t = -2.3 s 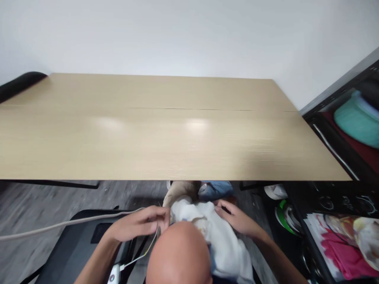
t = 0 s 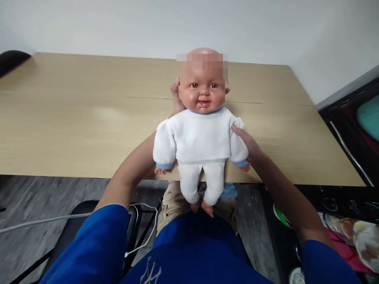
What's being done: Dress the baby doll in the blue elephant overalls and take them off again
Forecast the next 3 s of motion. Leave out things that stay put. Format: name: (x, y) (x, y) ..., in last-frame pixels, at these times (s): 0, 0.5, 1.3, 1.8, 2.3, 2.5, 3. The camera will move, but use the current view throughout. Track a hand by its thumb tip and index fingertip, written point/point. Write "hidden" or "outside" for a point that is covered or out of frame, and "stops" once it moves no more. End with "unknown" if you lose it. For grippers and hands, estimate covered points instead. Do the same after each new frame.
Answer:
baby doll in white top: (203, 142) (201, 137) (198, 123) stops
right hand: (227, 125)/(220, 126) (221, 115)/(215, 119) (220, 130)/(229, 115) (219, 134)/(226, 117) stops

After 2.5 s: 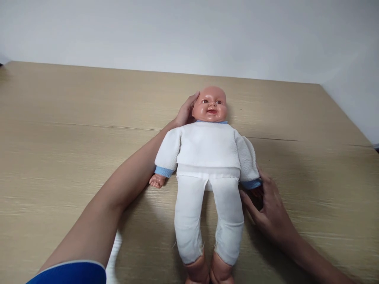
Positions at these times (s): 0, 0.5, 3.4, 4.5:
baby doll in white top: (209, 167) (208, 167) (208, 149) (208, 149)
left hand: (196, 89)/(210, 93) (200, 89)/(208, 96) outside/(239, 270) unknown
right hand: (240, 191)/(250, 165) (240, 192)/(250, 165) (264, 281)/(258, 268) unknown

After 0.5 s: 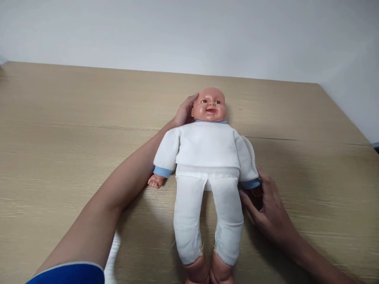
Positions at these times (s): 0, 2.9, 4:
baby doll in white top: (208, 167) (208, 149) (208, 149)
left hand: (199, 88)/(207, 95) outside/(239, 270) unknown
right hand: (240, 191)/(250, 165) (264, 281)/(258, 268) unknown

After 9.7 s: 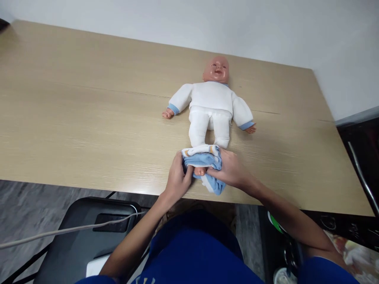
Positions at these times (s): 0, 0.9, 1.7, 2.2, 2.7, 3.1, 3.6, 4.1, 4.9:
baby doll in white top: (211, 108) (211, 108) (211, 108) (211, 108) (211, 108) (211, 108) (211, 108) (211, 108) (217, 115)
blue elephant overalls: (204, 164) (217, 154) (222, 156) (226, 160) (229, 152) (229, 149) (230, 152) (223, 167) (223, 164)
left hand: (191, 162)/(191, 157) (206, 147)/(202, 130) (223, 163)/(225, 156) (221, 166)/(218, 161) (224, 168)/(218, 163) (226, 163)/(224, 158) (236, 160)/(240, 154) (218, 163)/(226, 151) (224, 165)/(232, 145)
right hand: (207, 167)/(207, 158) (228, 145)/(227, 138) (229, 166)/(220, 154) (238, 162)/(224, 156) (250, 161)/(231, 153) (247, 162)/(235, 152) (238, 152)/(243, 146) (233, 173)/(232, 171) (225, 172)/(231, 164)

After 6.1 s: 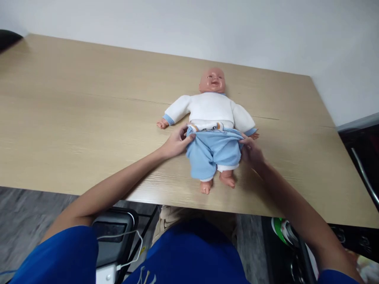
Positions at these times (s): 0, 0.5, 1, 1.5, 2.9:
blue elephant overalls: (214, 149) (205, 156) (209, 141) stops
left hand: (199, 134)/(195, 133) (194, 137)/(192, 136) (204, 112)/(194, 118) (193, 116)/(190, 121) (190, 134)/(190, 130)
right hand: (236, 140)/(232, 136) (227, 150)/(227, 148) (227, 125)/(233, 128) (232, 120)/(227, 123) (232, 137)/(232, 132)

